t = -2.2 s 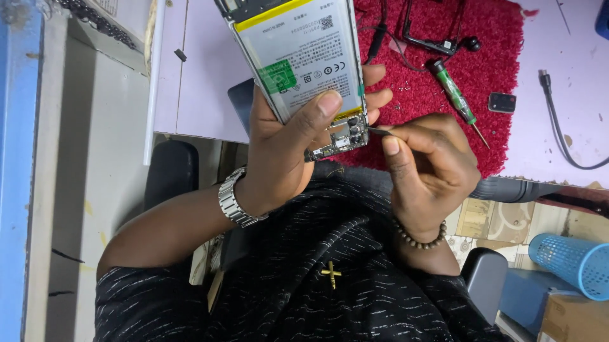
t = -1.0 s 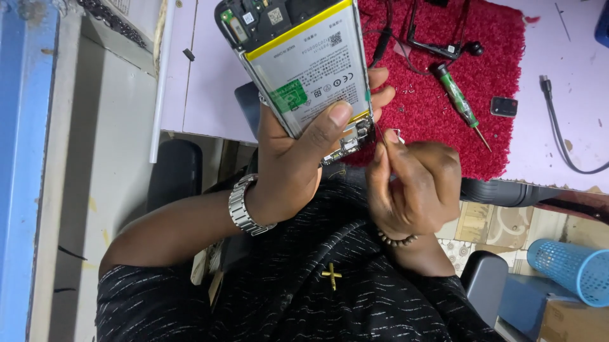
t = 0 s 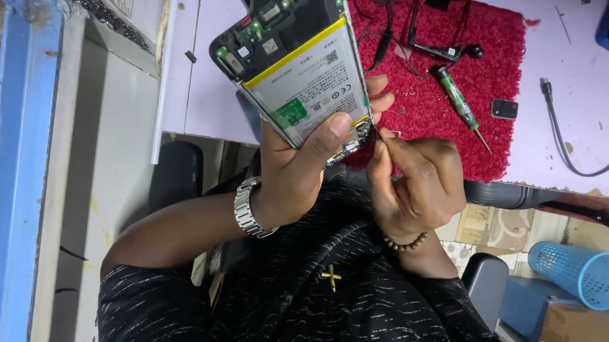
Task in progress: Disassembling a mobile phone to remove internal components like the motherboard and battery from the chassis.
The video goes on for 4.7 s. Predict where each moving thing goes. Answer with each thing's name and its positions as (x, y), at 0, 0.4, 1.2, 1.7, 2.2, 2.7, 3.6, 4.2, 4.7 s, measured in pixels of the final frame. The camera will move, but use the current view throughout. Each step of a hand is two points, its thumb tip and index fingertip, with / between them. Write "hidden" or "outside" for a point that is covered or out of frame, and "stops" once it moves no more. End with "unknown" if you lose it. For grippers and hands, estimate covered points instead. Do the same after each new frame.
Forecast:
opened phone chassis with battery: (305, 81) (308, 76) (314, 70) (322, 62) (323, 58) (331, 62) (338, 69) stops
flat metal blade: (377, 133) (383, 133) (397, 134) (400, 127) (412, 121) (424, 115) stops
left hand: (346, 120)/(353, 72) (348, 116)/(353, 69) (346, 111)/(354, 67) (348, 94)/(354, 49) (338, 89)/(342, 44) (274, 69)/(367, 48) (281, 73)/(384, 75) (282, 68)/(378, 68) (279, 72)/(383, 82)
right hand: (381, 141)/(388, 137) (387, 138)/(393, 133) (396, 127)/(397, 131) (405, 123)/(403, 126) (450, 100)/(454, 89) (420, 113)/(430, 115) (366, 150)/(363, 150) (370, 152)/(359, 152) (370, 153)/(361, 153)

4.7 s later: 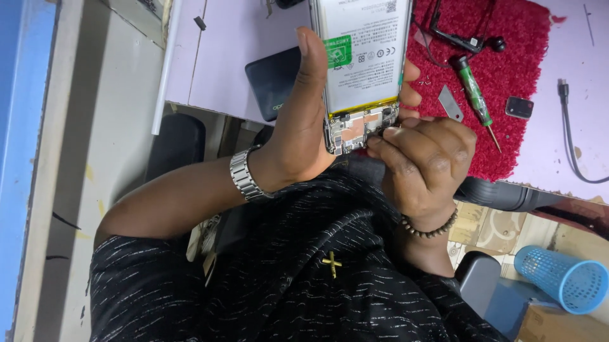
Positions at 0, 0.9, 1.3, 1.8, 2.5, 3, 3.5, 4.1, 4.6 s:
opened phone chassis with battery: (363, 48) (365, 50) (371, 58) (375, 62) (383, 62) (385, 64) (382, 64) (380, 61) (374, 49)
phone motherboard with copper patch: (362, 128) (361, 130) (353, 137) (351, 140) (352, 141) (353, 142) (352, 142) (351, 135) (363, 127)
left hand: (303, 41)/(410, 64) (307, 46)/(411, 62) (318, 59)/(409, 74) (336, 59)/(402, 27) (342, 42)/(399, 22) (347, 44)/(411, 36) (346, 43)/(408, 34) (346, 39)/(411, 43) (327, 32)/(411, 59)
right hand: (384, 141)/(375, 140) (374, 146)/(373, 141) (384, 116)/(386, 114) (371, 123)/(370, 111) (365, 124)/(374, 118) (371, 119)/(371, 119) (363, 122)/(367, 119) (365, 123)/(376, 121) (369, 146)/(380, 147)

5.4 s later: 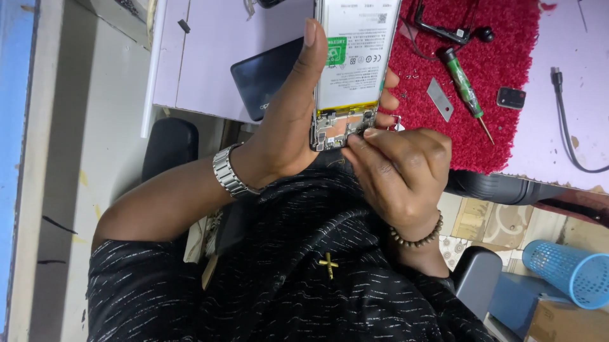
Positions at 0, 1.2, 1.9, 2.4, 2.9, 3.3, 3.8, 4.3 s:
opened phone chassis with battery: (353, 49) (336, 42) (325, 34) (333, 43) (326, 56) (320, 53) stops
phone motherboard with copper patch: (343, 128) (333, 119) (327, 114) (334, 127) stops
left hand: (306, 32)/(394, 77) (281, 21)/(376, 34) (250, 17)/(373, 38) (262, 32)/(388, 64) (264, 75)/(387, 68) (255, 72)/(384, 66) (253, 72)/(385, 68) (255, 69)/(380, 65)
right hand: (345, 147)/(354, 138) (419, 168)/(416, 156) (387, 207)/(361, 134) (376, 154)/(366, 144) (372, 129)/(370, 138) stops

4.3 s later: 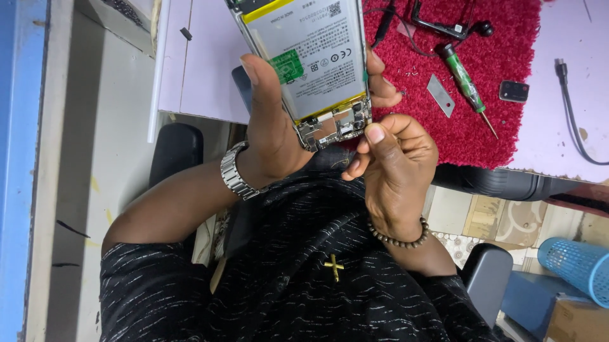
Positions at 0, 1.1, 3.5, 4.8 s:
opened phone chassis with battery: (312, 52) (319, 46) (291, 118) (291, 52)
phone motherboard with copper patch: (334, 126) (339, 135) (336, 142) (332, 113)
left hand: (250, 70)/(374, 62) (279, 93)/(278, 60) (300, 164)/(284, 168) (263, 114)/(285, 114)
right hand: (374, 126)/(371, 135) (394, 151)/(377, 142) (368, 134)/(387, 130) (317, 148)/(371, 104)

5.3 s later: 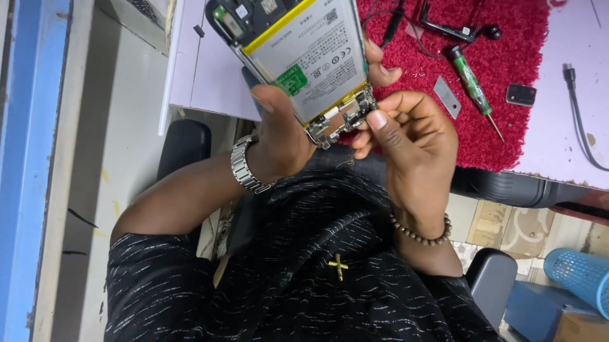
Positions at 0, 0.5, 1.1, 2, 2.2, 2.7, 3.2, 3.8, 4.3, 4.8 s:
opened phone chassis with battery: (309, 55) (307, 45) (327, 41) (330, 42) (331, 38) (334, 32) (380, 58) (357, 43) (351, 48) (339, 52)
flat metal blade: (447, 97) (447, 97) (447, 97) (447, 97) (447, 97) (447, 97) (447, 97) (447, 97) (467, 94) (341, 118)
phone motherboard with copper patch: (341, 118) (348, 128) (437, 133) (450, 99) (438, 115) (437, 110) (538, 73) (516, 68) stops
left hand: (273, 106)/(345, 65) (260, 77)/(328, 23) (262, 31)/(377, 33) (261, 35)/(372, 12) (262, 33)/(380, 19) (267, 29)/(383, 23) (328, 50)/(419, 78) (308, 40)/(396, 53) (305, 45)/(389, 41) (300, 53)/(374, 47)
right hand: (373, 114)/(378, 108) (379, 120)/(385, 114) (472, 130)/(481, 133) (446, 140)/(451, 146) (428, 147)/(433, 156) (435, 146)/(444, 151) (581, 78)/(600, 90) (513, 79)/(520, 88) (475, 95)/(470, 105) (349, 119)/(352, 116)

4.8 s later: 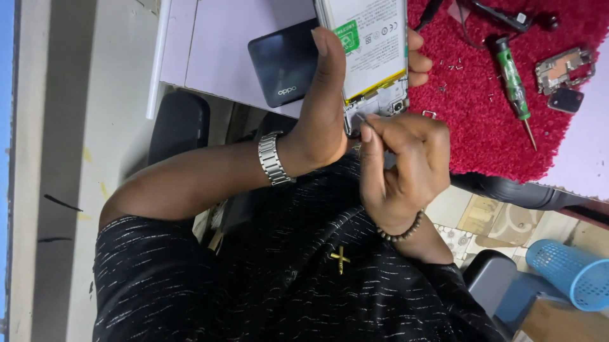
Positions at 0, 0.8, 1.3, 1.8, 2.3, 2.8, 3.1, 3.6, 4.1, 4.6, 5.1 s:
flat metal blade: (360, 120) (353, 115) (352, 115) (352, 117) (353, 117) (354, 116) (355, 116) (354, 116) (355, 115) (437, 129) (410, 107)
left hand: (320, 41)/(412, 39) (317, 47)/(388, 19) (323, 62)/(390, 47) (312, 49)/(412, 49) (313, 49)/(412, 50) (313, 47)/(412, 50) (314, 46)/(411, 47) (314, 48)/(410, 48) (313, 46)/(412, 47) (313, 41)/(424, 47) (314, 39)/(427, 47)
right hand: (371, 126)/(374, 121) (365, 117)/(364, 117) (365, 118)/(364, 118) (363, 119)/(364, 119) (363, 120)/(365, 120) (363, 120)/(366, 120) (366, 119)/(367, 119) (365, 118)/(367, 118) (364, 119)/(368, 119) (436, 120)/(437, 131) (410, 103)/(416, 107)

